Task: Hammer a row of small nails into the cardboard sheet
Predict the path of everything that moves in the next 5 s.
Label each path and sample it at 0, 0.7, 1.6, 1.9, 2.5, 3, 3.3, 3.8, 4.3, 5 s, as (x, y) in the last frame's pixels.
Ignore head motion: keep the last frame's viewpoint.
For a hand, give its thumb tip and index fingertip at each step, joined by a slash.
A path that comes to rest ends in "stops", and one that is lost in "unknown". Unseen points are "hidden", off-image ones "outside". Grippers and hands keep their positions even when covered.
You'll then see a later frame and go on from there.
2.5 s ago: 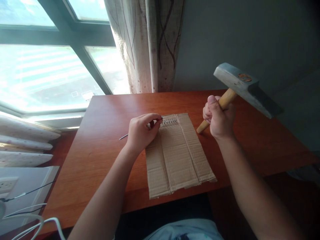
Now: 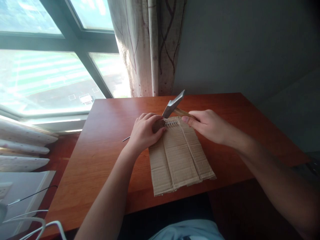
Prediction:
hammer with wooden handle: (188, 116) (183, 120) (223, 99) (235, 102) (231, 104) (231, 105) (236, 105) (244, 104) stops
small metal nail: (126, 139) (126, 139) (126, 139) (126, 139) (139, 132) (152, 124) (161, 118) (161, 124) stops
left hand: (164, 128)/(163, 120) (164, 129)/(163, 124) (164, 128)/(164, 122) (163, 128)/(163, 120) (131, 136)/(130, 135) (135, 126)/(134, 124) (159, 119)/(156, 117) (159, 123)/(158, 123) stops
right hand: (180, 119)/(196, 128) (176, 123)/(190, 130) (210, 101)/(217, 114) (220, 101)/(224, 117) (218, 101)/(219, 120) (219, 103)/(219, 121) (222, 103)/(223, 120) (231, 100)/(230, 119) stops

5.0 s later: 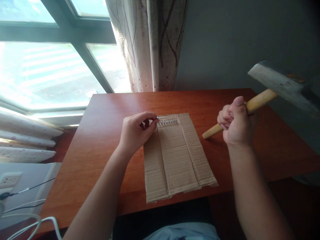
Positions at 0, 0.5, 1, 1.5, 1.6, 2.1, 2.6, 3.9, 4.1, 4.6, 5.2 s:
hammer with wooden handle: (256, 103) (256, 102) (222, 105) (188, 108) (187, 107) (182, 114) (182, 116) (179, 118) (180, 118) (194, 107) (216, 129)
left hand: (156, 121)/(155, 122) (156, 122)/(156, 122) (157, 122)/(157, 122) (157, 121)/(158, 122) (157, 121)/(158, 122) (157, 122)/(159, 121) (156, 124)/(160, 123) (160, 129)/(160, 120) stops
right hand: (241, 97)/(238, 119) (240, 97)/(237, 120) (209, 105)/(217, 121) (181, 110)/(201, 121) (179, 110)/(200, 121) (177, 116)/(195, 126) (177, 119)/(194, 129) (175, 121)/(190, 130) (175, 121)/(190, 130) (190, 110)/(200, 120) (206, 117)/(210, 116)

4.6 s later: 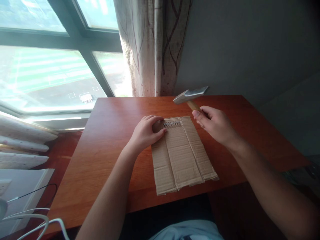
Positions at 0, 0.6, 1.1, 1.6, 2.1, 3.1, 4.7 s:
hammer with wooden handle: (197, 110) (214, 131) (205, 131) (202, 130) (201, 129) (203, 126) (202, 130)
brown cardboard sheet: (182, 154) (182, 154) (182, 154) (182, 154) (182, 154) (181, 153) (226, 118)
right hand: (193, 112)/(201, 121) (205, 120)/(208, 119) (196, 121)/(198, 121) (194, 121)/(196, 121) (194, 120)/(196, 120) (200, 134)/(189, 136) (277, 116)/(270, 118)

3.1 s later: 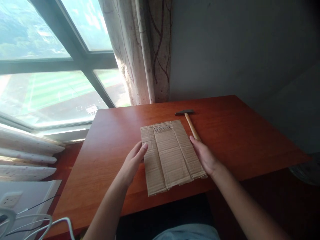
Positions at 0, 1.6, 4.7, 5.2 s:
brown cardboard sheet: (170, 155) (215, 120) stops
left hand: (149, 143)/(152, 141) (190, 123)/(189, 122) (164, 141)/(168, 141) (163, 141)/(167, 141)
right hand: (190, 137)/(181, 139) (265, 114)/(258, 116) unknown

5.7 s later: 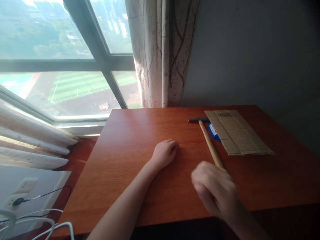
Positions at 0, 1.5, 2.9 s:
right hand: (197, 188)/(196, 192) (179, 151)/(178, 154) (176, 152)/(177, 153)

